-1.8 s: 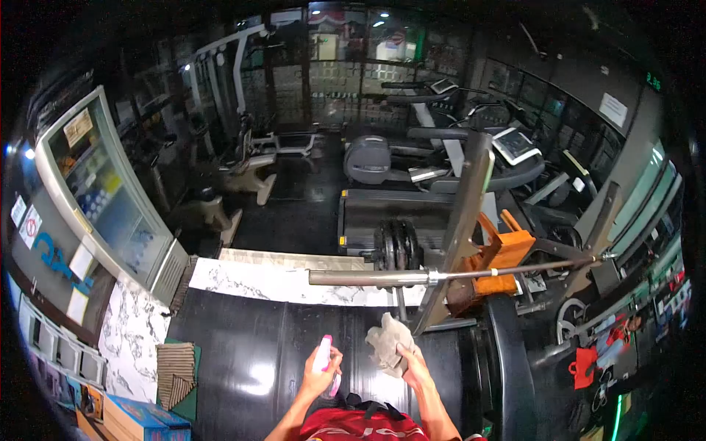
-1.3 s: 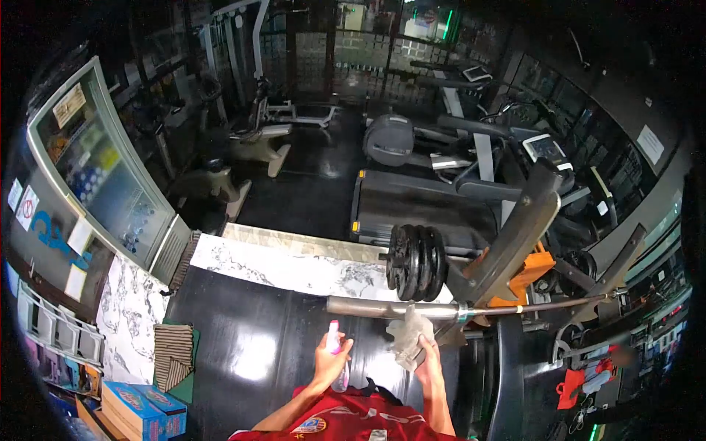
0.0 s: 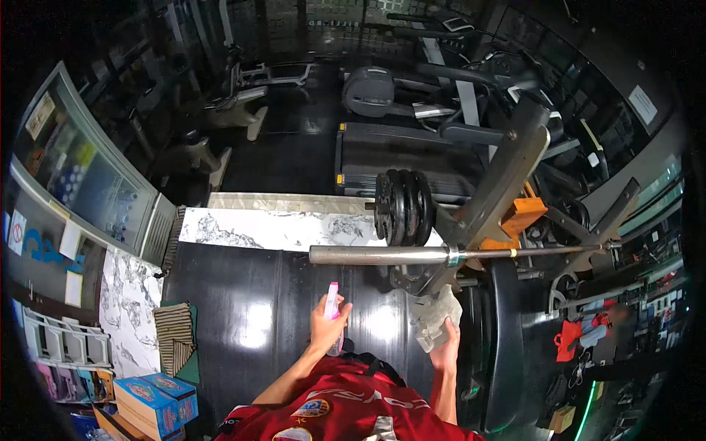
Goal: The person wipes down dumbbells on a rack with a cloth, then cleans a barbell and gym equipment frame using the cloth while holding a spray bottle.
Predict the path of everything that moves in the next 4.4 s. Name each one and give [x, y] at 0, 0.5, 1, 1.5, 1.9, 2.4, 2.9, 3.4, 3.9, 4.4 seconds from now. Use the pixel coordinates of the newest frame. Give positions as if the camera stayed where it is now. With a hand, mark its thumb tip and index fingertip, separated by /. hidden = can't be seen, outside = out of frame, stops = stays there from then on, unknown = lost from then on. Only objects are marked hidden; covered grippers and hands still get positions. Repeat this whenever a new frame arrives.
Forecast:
pink-capped spray bottle: [333, 312] [367, 319] [373, 304] [274, 288] [279, 282] [275, 280] [278, 286] stops
gray cleaning cloth: [436, 318] [445, 336] [435, 308] [327, 248] [424, 251] [380, 253] [333, 255] [331, 254] [390, 250] [429, 245]
left hand: [351, 306]/[343, 302] [387, 315]/[382, 310] [391, 308]/[390, 301] [288, 282]/[286, 276] [293, 277]/[291, 269] [289, 276]/[288, 268] [292, 283]/[291, 274] [293, 290]/[293, 279] [293, 288]/[293, 278] [298, 291]/[299, 281]
right hand: [447, 319]/[441, 307] [458, 337]/[451, 325] [454, 310]/[449, 298] [325, 260]/[315, 245] [425, 268]/[423, 249] [386, 270]/[377, 256] [341, 274]/[329, 260] [336, 271]/[327, 255] [377, 269]/[376, 250] [432, 257]/[430, 242]

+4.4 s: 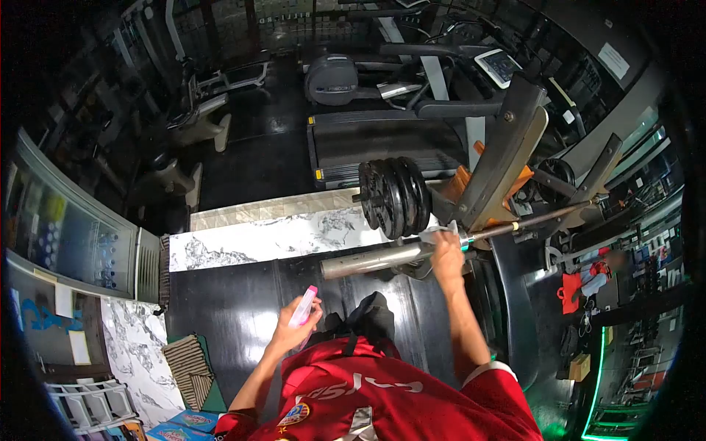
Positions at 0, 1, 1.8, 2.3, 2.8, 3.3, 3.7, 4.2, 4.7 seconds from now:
pink-capped spray bottle: [301, 314] [293, 311] [297, 306] [284, 321] [292, 315] [295, 307] stops
gray cleaning cloth: [438, 236] [334, 261] [373, 258] [316, 263] [427, 237] [449, 227] [445, 229] [461, 234] [447, 228]
left hand: [320, 313]/[318, 303] [308, 306]/[304, 294] [312, 300]/[307, 289] [297, 312]/[291, 304] [305, 309]/[299, 298] [307, 300]/[302, 291] [310, 299]/[301, 282] [308, 303]/[300, 287] [306, 299]/[301, 289]
right hand: [443, 247]/[438, 233] [342, 265]/[333, 253] [370, 266]/[374, 249] [318, 258]/[324, 254] [425, 232]/[429, 230] [446, 236]/[454, 230] [443, 224]/[449, 222] [459, 239]/[468, 231] [458, 241]/[449, 230]

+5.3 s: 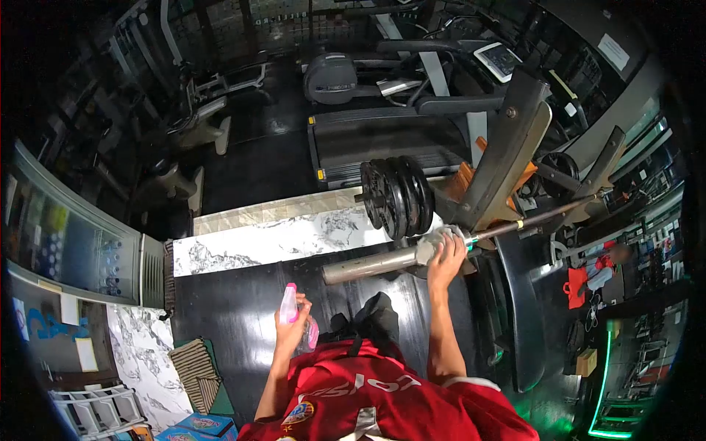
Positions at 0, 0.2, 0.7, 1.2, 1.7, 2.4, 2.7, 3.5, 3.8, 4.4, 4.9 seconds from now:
pink-capped spray bottle: [293, 312] [293, 312] [285, 321] [289, 320] [329, 327] [375, 365] [387, 358] [390, 361] [396, 374] [392, 373] [391, 366]
gray cleaning cloth: [437, 244] [397, 250] [416, 246] [355, 259] [327, 271] [330, 274] [377, 253] [382, 252] [309, 287] [335, 294] [399, 261]
left hand: [307, 304]/[302, 295] [306, 305]/[302, 296] [296, 313]/[290, 305] [300, 311]/[292, 304] [335, 313]/[325, 309] [373, 348]/[364, 349] [388, 342]/[377, 343] [392, 346]/[381, 346] [395, 358]/[386, 361] [392, 358]/[384, 361] [390, 352]/[381, 353]
right hand: [442, 245]/[450, 235] [390, 262]/[395, 257] [422, 251]/[420, 241] [361, 263]/[357, 254] [332, 267]/[326, 258] [340, 271]/[333, 261] [385, 261]/[379, 249] [357, 252]/[354, 247] [310, 287]/[305, 282] [345, 302]/[343, 298] [392, 294]/[390, 291]

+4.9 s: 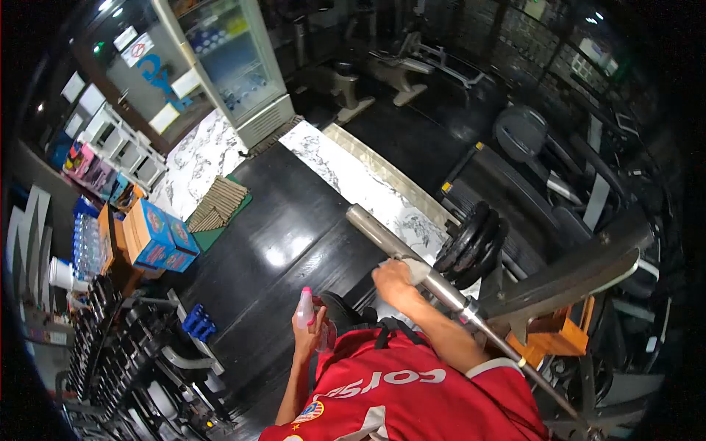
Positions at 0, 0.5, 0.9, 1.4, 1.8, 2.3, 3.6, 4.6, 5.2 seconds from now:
pink-capped spray bottle: [310, 315] [316, 299] [320, 296] [325, 301] [317, 304] [310, 309] [318, 305] [301, 317] [317, 306]
gray cleaning cloth: [413, 269] [421, 278] [399, 248] [415, 265] [443, 288] [376, 213] [430, 275] [357, 215] [447, 292]
left hand: [323, 307]/[318, 300] [333, 291]/[327, 283] [337, 290]/[333, 282] [343, 296]/[338, 287] [333, 298]/[329, 291] [326, 302]/[320, 293] [334, 301]/[330, 292] [314, 310]/[307, 303] [332, 302]/[328, 295]
right hand: [379, 283]/[381, 281] [430, 289]/[429, 274] [402, 272]/[395, 251] [423, 291]/[413, 268] [448, 278]/[453, 269] [375, 221]/[378, 207] [439, 288]/[451, 269] [354, 202]/[358, 192] [451, 287]/[450, 275]

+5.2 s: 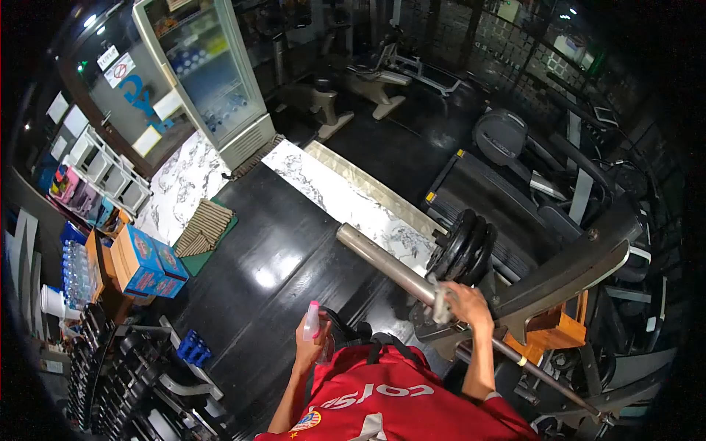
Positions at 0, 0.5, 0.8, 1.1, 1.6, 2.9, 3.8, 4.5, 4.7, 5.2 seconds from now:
pink-capped spray bottle: [314, 327] [319, 324] [305, 335] [299, 343] [302, 338] [311, 321] [328, 321] [344, 328] [349, 329] [376, 320]
gray cleaning cloth: [442, 302] [365, 248] [338, 240] [328, 250] [365, 262] [346, 233] [460, 307] [456, 338] [465, 302] [457, 306]
left hand: [329, 322]/[324, 315] [333, 318]/[330, 312] [319, 328]/[312, 321] [311, 335]/[303, 328] [314, 330]/[308, 323] [329, 316]/[323, 308] [346, 319]/[343, 311] [359, 331]/[361, 324] [364, 335]/[366, 326] [391, 326]/[393, 313]
right hand: [445, 297]/[444, 285] [368, 245]/[369, 230] [332, 225]/[329, 220] [330, 251]/[326, 247] [368, 283]/[364, 276] [357, 251]/[346, 233] [467, 308]/[474, 297] [462, 347]/[474, 336] [464, 311]/[472, 301] [459, 308]/[467, 296]

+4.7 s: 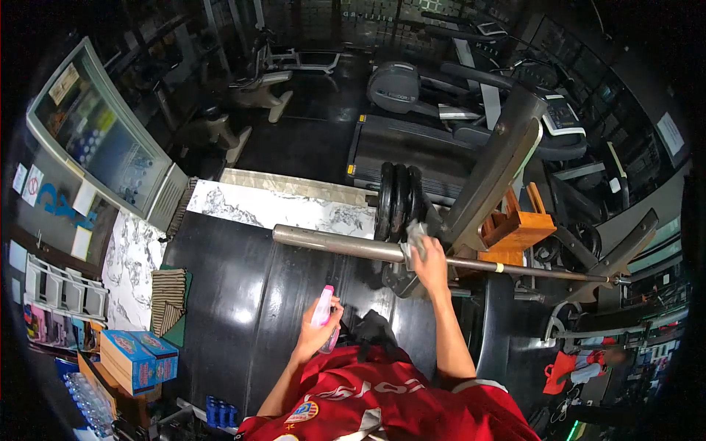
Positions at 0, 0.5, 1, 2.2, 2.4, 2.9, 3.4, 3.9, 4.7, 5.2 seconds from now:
pink-capped spray bottle: [324, 314] [343, 295] [390, 246] [454, 172] [441, 183] [392, 193] [383, 193] [384, 202] [367, 211] [378, 210]
gray cleaning cloth: [415, 241] [410, 248] [408, 259] [556, 205] [536, 97] [473, 214] [523, 82] [512, 104] [458, 201] [489, 155]
left hand: [341, 313]/[338, 304] [359, 293]/[355, 281] [407, 255]/[403, 229] [474, 182]/[473, 174] [459, 194]/[461, 187] [408, 202]/[410, 196] [399, 201]/[401, 195] [401, 206]/[403, 200] [383, 213]/[385, 203] [394, 215]/[396, 208]
right hand: [419, 250]/[422, 238] [413, 249]/[415, 236] [414, 258]/[412, 239] [542, 218]/[568, 221] [537, 128]/[534, 91] [463, 229]/[462, 211] [530, 93]/[530, 74] [491, 113]/[495, 106] [440, 207]/[441, 201] [485, 180]/[482, 159]

